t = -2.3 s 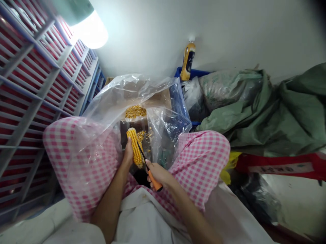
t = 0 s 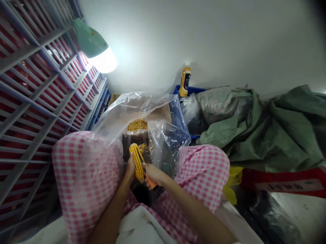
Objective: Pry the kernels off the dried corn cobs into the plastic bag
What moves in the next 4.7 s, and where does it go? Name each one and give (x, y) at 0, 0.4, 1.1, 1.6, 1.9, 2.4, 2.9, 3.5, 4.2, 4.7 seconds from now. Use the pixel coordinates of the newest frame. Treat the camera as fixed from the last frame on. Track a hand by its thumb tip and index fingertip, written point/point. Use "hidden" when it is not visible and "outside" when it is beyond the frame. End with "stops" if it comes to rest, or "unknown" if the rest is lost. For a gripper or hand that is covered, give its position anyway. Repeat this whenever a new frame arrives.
orange-handled screwdriver: (146, 171) (147, 165) (146, 166) (145, 165) (144, 165) stops
left hand: (133, 153)/(141, 155) (136, 149)/(140, 152) (133, 148)/(139, 149) (133, 147)/(140, 148) (132, 148)/(139, 148) stops
right hand: (146, 163)/(143, 173) (145, 161)/(146, 168) (158, 164)/(153, 163) (153, 190)/(152, 188) (154, 186)/(152, 184) (149, 217)/(143, 216) (148, 222)/(142, 221) (152, 189)/(147, 190) (151, 208)/(152, 189) (155, 202)/(156, 202)

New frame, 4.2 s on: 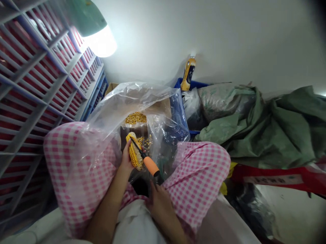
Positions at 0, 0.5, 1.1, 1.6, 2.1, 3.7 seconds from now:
dried yellow corn cob: (134, 151) (133, 152) (130, 151) (130, 150) (128, 150) (130, 138)
orange-handled screwdriver: (144, 157) (143, 157) (139, 155) (137, 155) (135, 155) (143, 148)
clear plastic bag: (139, 134) (138, 135) (138, 135) (138, 138) (140, 144) (140, 157)
left hand: (131, 141)/(137, 142) (130, 141)/(136, 141) (126, 141)/(134, 142) (126, 140)/(134, 140) (125, 139)/(132, 139) (124, 131)/(131, 129)
right hand: (149, 201)/(150, 182) (153, 194)/(154, 195) (151, 197)/(153, 182) (197, 162)/(188, 160) (210, 158)/(200, 162) (226, 171)/(224, 187)

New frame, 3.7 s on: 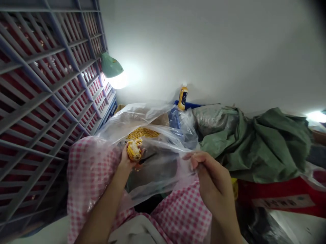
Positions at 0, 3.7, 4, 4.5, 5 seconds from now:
dried yellow corn cob: (134, 150) (125, 160) (121, 166) (144, 154) (141, 152)
orange-handled screwdriver: (145, 160) (171, 145) (171, 165) (165, 175) (159, 186)
left hand: (129, 144)/(135, 143) (129, 148)/(132, 154) (128, 150)/(129, 156) (143, 139)/(149, 143) (140, 137)/(147, 143)
right hand: (198, 163)/(195, 172) (177, 130)/(172, 133) (177, 141)/(175, 145) unknown

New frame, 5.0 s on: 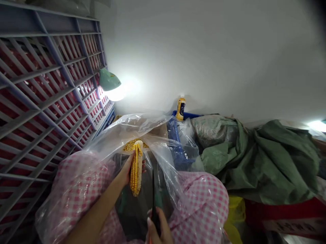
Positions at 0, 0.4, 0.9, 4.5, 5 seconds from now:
orange-handled screwdriver: (154, 211) (149, 193) (149, 184) (148, 178) (151, 180)
left hand: (136, 151)/(143, 157) (136, 155)/(142, 164) (138, 155)/(145, 162) (136, 155)/(138, 163) unknown
right hand: (147, 211)/(146, 204) (143, 189)/(144, 189) (146, 178)/(144, 181) (146, 171)/(143, 181) (146, 172)/(144, 182)

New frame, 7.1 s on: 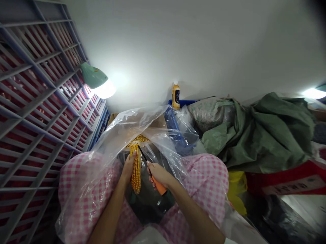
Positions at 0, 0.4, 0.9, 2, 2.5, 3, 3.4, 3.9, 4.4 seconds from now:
orange-handled screwdriver: (151, 169) (148, 169) (150, 169) (153, 209) (154, 220) (154, 222) (154, 221) (155, 218) (154, 216)
right hand: (148, 162)/(147, 172) (146, 163)/(145, 171) (149, 162)/(144, 171) (153, 217)/(149, 209) (155, 228)/(152, 224) (152, 224)/(152, 222) (152, 219)/(152, 221) (152, 218)/(147, 227) (152, 213)/(149, 217)

